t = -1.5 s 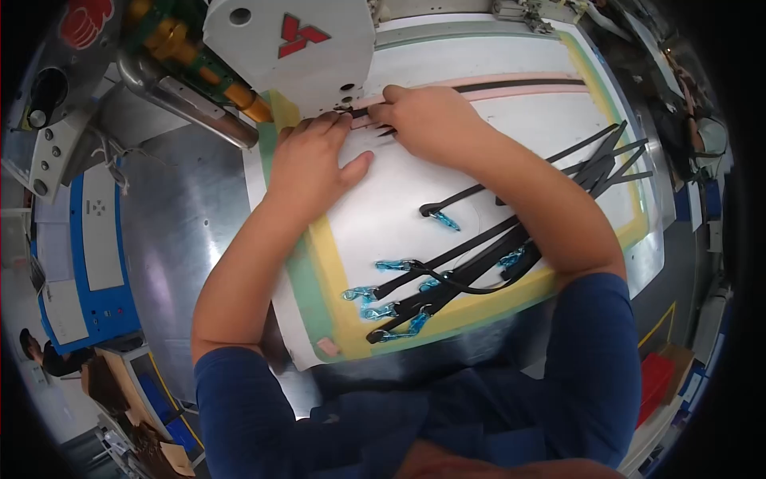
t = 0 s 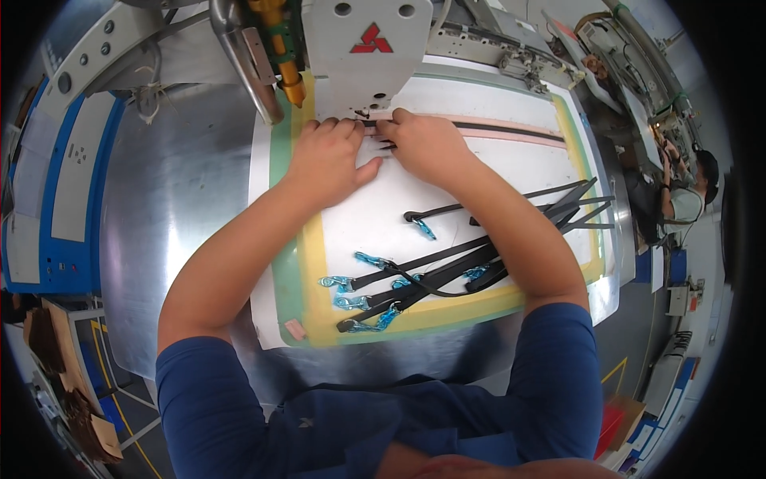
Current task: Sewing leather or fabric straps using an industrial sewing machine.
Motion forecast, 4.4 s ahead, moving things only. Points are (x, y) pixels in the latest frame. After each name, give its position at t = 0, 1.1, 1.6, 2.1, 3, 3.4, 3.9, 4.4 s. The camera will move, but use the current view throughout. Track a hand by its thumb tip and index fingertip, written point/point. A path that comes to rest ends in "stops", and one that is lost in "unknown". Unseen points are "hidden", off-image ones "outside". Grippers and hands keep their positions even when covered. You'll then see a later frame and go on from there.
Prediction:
black strap with blue clip: (464, 126) (480, 125) (448, 120) (450, 120) (452, 119) (448, 120) (445, 117) (451, 122)
thread snips: (388, 145) (436, 136) hidden hidden hidden hidden hidden hidden
left hand: (375, 163)/(360, 128) (393, 160)/(372, 131) (413, 156)/(387, 123) (429, 155)/(397, 123) (463, 161)/(437, 124) (477, 161)/(456, 122) (490, 161)/(466, 126) (511, 164)/(486, 125)
right hand: (401, 144)/(386, 128) (450, 137)/(429, 124) (466, 135)/(444, 123) (494, 134)/(472, 124) (522, 141)/(503, 129) (534, 145)/(516, 130) (537, 146)/(523, 135) (534, 145)/(523, 139)

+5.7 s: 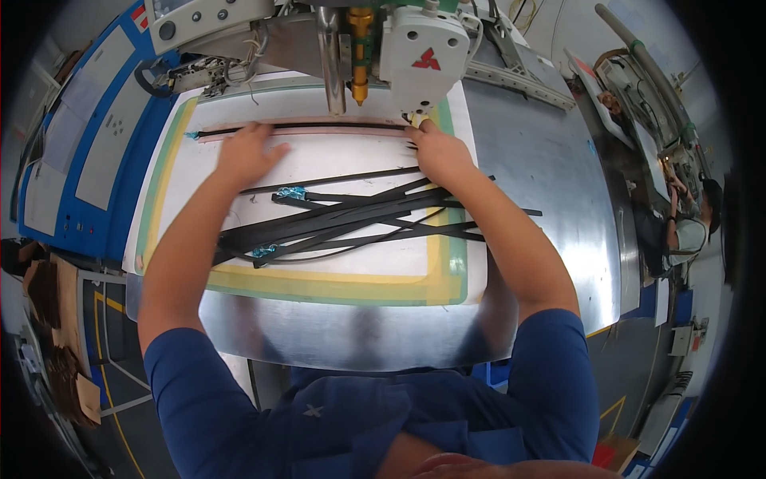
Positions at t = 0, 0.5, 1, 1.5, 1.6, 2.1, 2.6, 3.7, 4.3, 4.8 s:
black strap with blue clip: (302, 125) (313, 125) (311, 125) (311, 125) (310, 124) (320, 124) (383, 124) (448, 129) (453, 129) (455, 131)
thread snips: (413, 145) (419, 130) (421, 126) (422, 122) hidden hidden hidden hidden (395, 145) (391, 147)
left hand: (284, 147)/(267, 130) (228, 154)/(219, 132) (228, 154)/(218, 133) (228, 152)/(218, 132) (227, 151)/(217, 132) (230, 149)/(218, 129) (284, 155)/(273, 124) (373, 162)/(370, 121) (353, 151)/(354, 124) (359, 154)/(356, 126)
right hand: (427, 147)/(411, 134) (423, 139)/(422, 121) (421, 139)/(418, 124) (433, 128)/(428, 117) (430, 140)/(417, 128) (423, 170)/(422, 140) (447, 226)/(443, 179) (463, 131)/(462, 127) (401, 149)/(390, 132) (398, 151)/(386, 131)

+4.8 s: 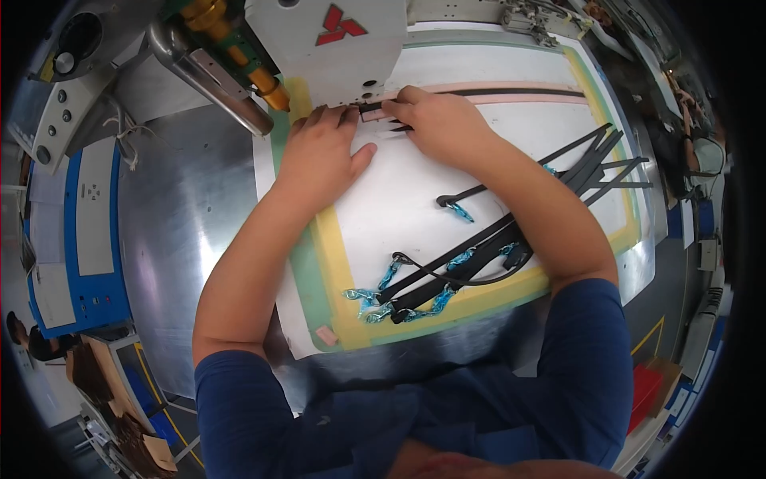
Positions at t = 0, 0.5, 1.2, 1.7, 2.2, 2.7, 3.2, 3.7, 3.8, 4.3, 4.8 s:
black strap with blue clip: (479, 92) (477, 92) (476, 93) (473, 87) (487, 86) (479, 85) (454, 93) (438, 95) (435, 94) (438, 94) (428, 96)
thread snips: (402, 127) (395, 127) (399, 124) (383, 122) (383, 122) hidden hidden hidden hidden hidden hidden
left hand: (368, 149)/(351, 113) (372, 145)/(351, 112) (378, 142)/(352, 111) (367, 144)/(346, 110) (365, 145)/(350, 108) (362, 144)/(349, 108) (384, 145)/(353, 111) (386, 143)/(355, 114) (385, 142)/(353, 113) (404, 142)/(368, 112) (407, 137)/(378, 103)
right hand: (414, 131)/(391, 108) (409, 122)/(393, 110) (411, 122)/(395, 109) (395, 120)/(387, 112) (398, 120)/(394, 115) (429, 112)/(421, 109) (462, 113)/(451, 105) (472, 112)/(457, 103) (479, 112)/(464, 104) (496, 109)/(485, 104) (514, 105)/(501, 100)

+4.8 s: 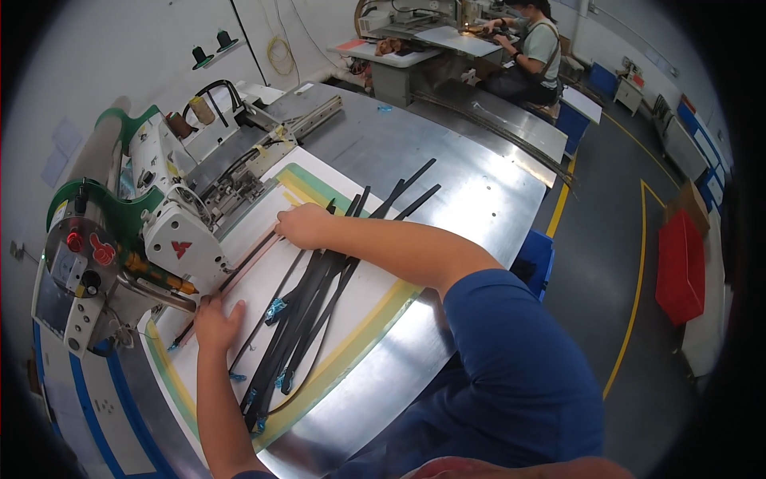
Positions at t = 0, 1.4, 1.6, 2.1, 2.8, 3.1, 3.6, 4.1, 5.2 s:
black strap with blue clip: (236, 273) (213, 301) (212, 303) (198, 315) (198, 315) (195, 320) (237, 356) (260, 370) (416, 169)
thread snips: hidden hidden hidden hidden hidden hidden (279, 253) (257, 266) (523, 63)
left hand: (240, 304)/(219, 292) (262, 289)/(239, 271) (262, 287)/(240, 268) (238, 312)/(223, 290) (157, 356)/(145, 361) (159, 369)/(156, 376) (202, 446)/(211, 464) (230, 478)/outside (212, 398)/(214, 396)
right hand: (291, 234)/(286, 235) (284, 252)/(280, 251) (285, 257)/(281, 257) (289, 262)/(282, 260) (286, 260)/(282, 260) (284, 262)/(279, 261) (284, 260)/(279, 250) (269, 263)/(257, 263) (502, 73)/(502, 69)

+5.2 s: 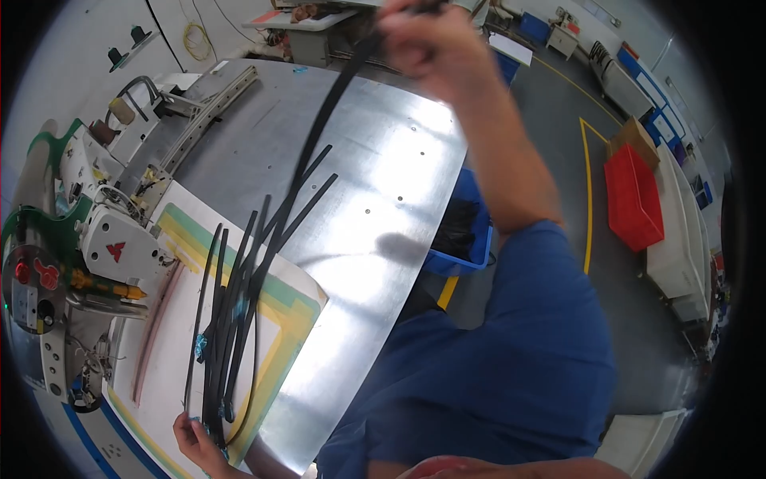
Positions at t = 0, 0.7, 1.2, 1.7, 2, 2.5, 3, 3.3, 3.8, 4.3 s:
black strap with blue clip: (309, 150) (547, 121) (490, 155) hidden hidden hidden hidden hidden hidden hidden
black strap with blue clip: (200, 305) (200, 305) (200, 305) (200, 305) (200, 305) (225, 293) (203, 295) (206, 286) (196, 310) (196, 310)
thread snips: (421, 10) (569, 68) hidden hidden hidden hidden hidden hidden hidden hidden
left hand: (186, 420)/(187, 417) (171, 415)/(165, 413) (170, 419)/(167, 419) (187, 423)/(174, 415) (206, 433)/(183, 416) (203, 411)/(192, 396) (178, 380)/(176, 371) (159, 359)/(144, 347) (154, 368)/(150, 367) (157, 363)/(154, 363)
right hand: (392, 24)/(393, 20) (552, 65)/(554, 67) (541, 111)/(544, 113) (411, 122)/(408, 124) (309, 303)/(282, 287) (228, 336)/(215, 329) (181, 353)/(175, 352) (181, 364)/(180, 362) (158, 306)/(155, 300) (265, 259)/(256, 237)

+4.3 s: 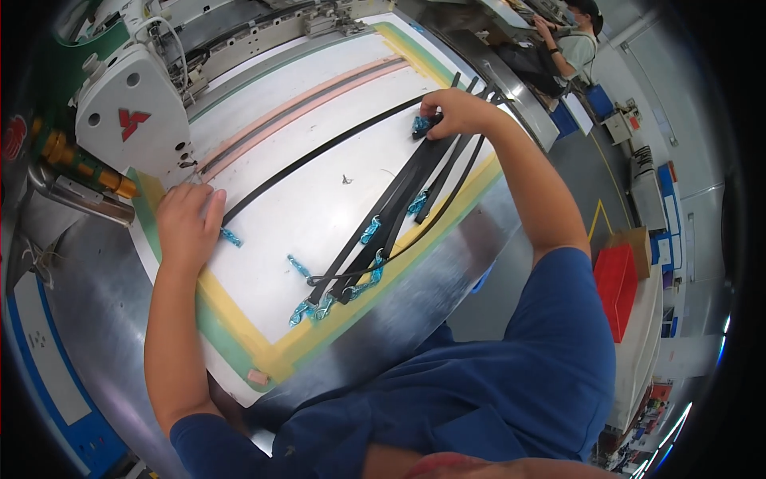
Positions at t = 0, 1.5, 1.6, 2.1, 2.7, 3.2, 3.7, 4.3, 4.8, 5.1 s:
black strap with blue clip: (317, 152) (314, 143) (302, 132) (299, 117) (301, 107) (300, 107) (313, 99) (284, 118) (307, 105) (303, 108)
small bunch of black straps with blue clips: (455, 115) (363, 198) stops
thread snips: hidden (247, 190) (239, 180) (244, 155) (244, 158) (241, 161) (230, 142) (297, 80) hidden hidden
left hand: (216, 194)/(208, 194) (212, 195)/(196, 182) (217, 196)/(199, 179) (199, 186)/(196, 171) (193, 198)/(202, 174) (191, 201)/(203, 175) (196, 201)/(206, 173) (196, 198)/(204, 167) (193, 202)/(199, 172) (198, 199)/(198, 172)
right hand: (431, 136)/(425, 117) (255, 186)/(238, 183) (248, 171)/(233, 172) (245, 153)/(224, 159) (251, 147)/(222, 158) (241, 149)/(220, 164) (231, 152)/(216, 148) (298, 104)/(307, 83) (412, 61)/(427, 47) (411, 70)/(408, 66)

